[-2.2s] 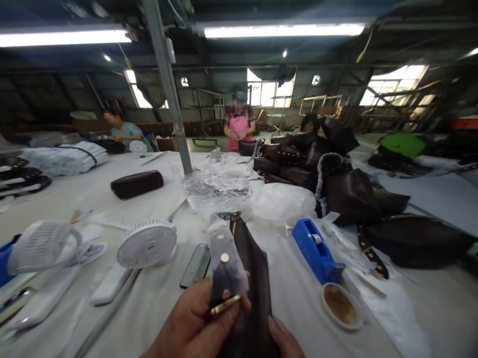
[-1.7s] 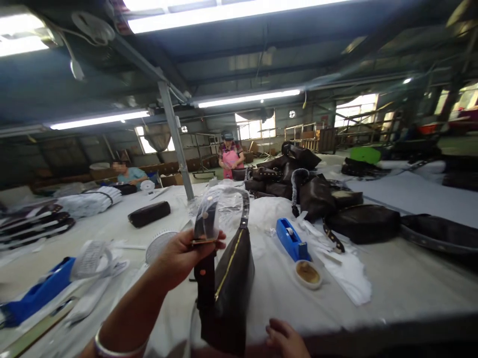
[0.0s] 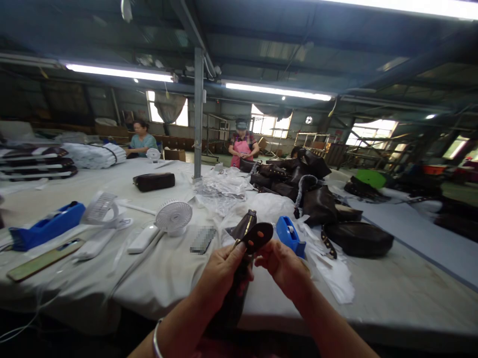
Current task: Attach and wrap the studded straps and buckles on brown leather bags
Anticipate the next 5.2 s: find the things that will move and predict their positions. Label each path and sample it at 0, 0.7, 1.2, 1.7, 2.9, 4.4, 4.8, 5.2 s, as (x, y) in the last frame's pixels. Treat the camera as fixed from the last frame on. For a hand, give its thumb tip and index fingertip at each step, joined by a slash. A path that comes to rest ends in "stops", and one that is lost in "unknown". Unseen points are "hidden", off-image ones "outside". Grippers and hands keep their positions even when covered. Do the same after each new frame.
brown leather bag with gold zipper: (236, 288) (245, 288) (251, 280) (251, 273) (245, 262) hidden (233, 260) (231, 265)
studded strap in plastic sleeve: (235, 232) (241, 224) (239, 227) (238, 219) (231, 232) hidden (189, 236) (208, 243)
left hand: (246, 243)/(249, 265) (253, 271)/(253, 274) (243, 276)/(234, 248) (235, 272)/(212, 238) unknown
right hand: (272, 244)/(256, 251) (243, 229)/(247, 239) (238, 227)/(240, 237) (237, 223)/(241, 233) (254, 194)/(247, 195) (265, 210)/(267, 204) (258, 205)/(257, 206) (257, 215)/(251, 208)

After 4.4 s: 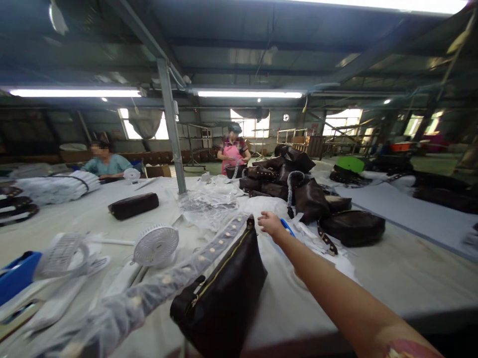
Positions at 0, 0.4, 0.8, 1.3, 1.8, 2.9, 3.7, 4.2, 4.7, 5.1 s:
brown leather bag with gold zipper: hidden (229, 289) (227, 300) (233, 320) (236, 321) (236, 328) (237, 340) (237, 346) stops
studded strap in plastic sleeve: hidden (173, 272) (196, 278) (197, 317) (211, 325) (235, 286) (235, 291) (235, 299) stops
right hand: (257, 221)/(258, 213) (249, 216)/(248, 218) (249, 230)/(241, 223) (240, 261)/(225, 245) (252, 260)/(246, 253) (253, 267)/(246, 270) (252, 266)/(245, 270) (253, 270)/(249, 265) (250, 271)/(250, 280) (253, 260)/(248, 266)

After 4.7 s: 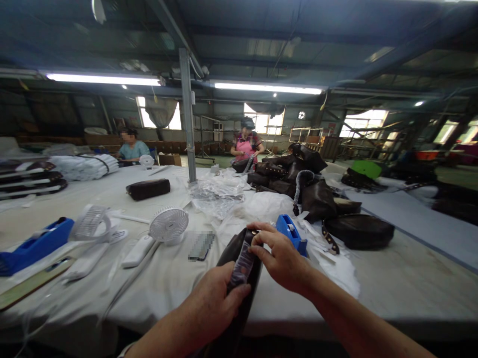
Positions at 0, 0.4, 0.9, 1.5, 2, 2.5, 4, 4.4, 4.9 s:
brown leather bag with gold zipper: (240, 303) (240, 303) (248, 299) (228, 304) (218, 302) (213, 304) (207, 309) (206, 308) (205, 312)
studded strap in plastic sleeve: (240, 268) (241, 268) (241, 280) (209, 263) (209, 255) (205, 259) (201, 262) (197, 259) (202, 261)
left hand: (248, 285)/(249, 289) (247, 287)/(244, 290) (233, 313)/(233, 310) (207, 283)/(210, 259) (216, 264)/(213, 246) (214, 262)/(213, 251) (210, 266)/(212, 255) (207, 263)/(208, 251) (207, 268)/(208, 261)
right hand: (254, 246)/(254, 254) (259, 238)/(254, 242) (263, 229)/(260, 236) (240, 252)/(230, 238) (228, 254)/(225, 241) (221, 258)/(216, 253) (217, 264)/(207, 261) (219, 264)/(215, 243) (215, 270)/(206, 263)

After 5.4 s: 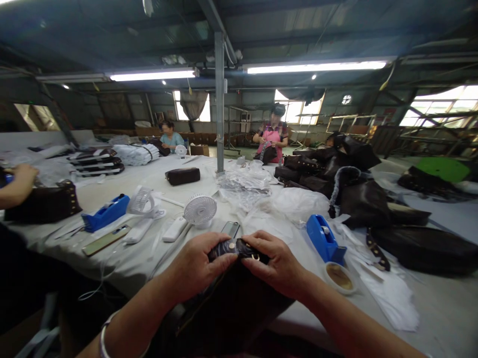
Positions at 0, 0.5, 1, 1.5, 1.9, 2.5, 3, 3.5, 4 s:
brown leather bag with gold zipper: (239, 303) (238, 308) (238, 310) (230, 315) (227, 312) (228, 310) (243, 287) (249, 273) (252, 285)
studded strap in plastic sleeve: (226, 250) (227, 254) (209, 280) (204, 283) (201, 292) (202, 293) (213, 258) (211, 258) (240, 245)
left hand: (231, 255)/(231, 239) (237, 259)/(235, 255) (235, 252)/(231, 260) (229, 261)/(225, 266) (235, 251)/(226, 264) (236, 258)/(241, 250) (200, 272)/(201, 280) (230, 242)/(228, 249) (247, 221)/(254, 233)
right hand: (246, 262)/(238, 246) (242, 267)/(236, 257) (245, 272)/(235, 246) (239, 274)/(229, 252) (239, 270)/(230, 255) (238, 267)/(230, 251) (269, 229)/(264, 216) (267, 223)/(263, 227) (245, 235)/(247, 247)

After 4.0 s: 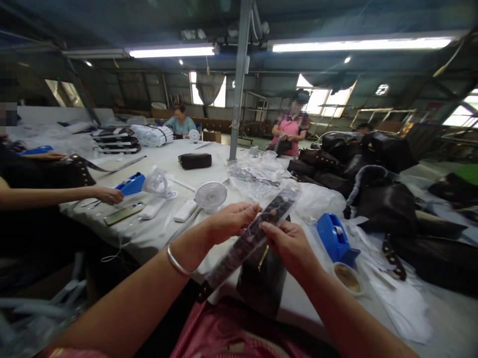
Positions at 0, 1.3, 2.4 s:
brown leather bag with gold zipper: (263, 273) (277, 246) (283, 251)
studded strap in plastic sleeve: (254, 233) (267, 180) (250, 203)
left hand: (264, 209)/(269, 222) (259, 203)/(257, 207) (271, 227)/(260, 208)
right hand: (260, 223)/(260, 235) (266, 276)/(259, 258) (274, 260)/(267, 260)

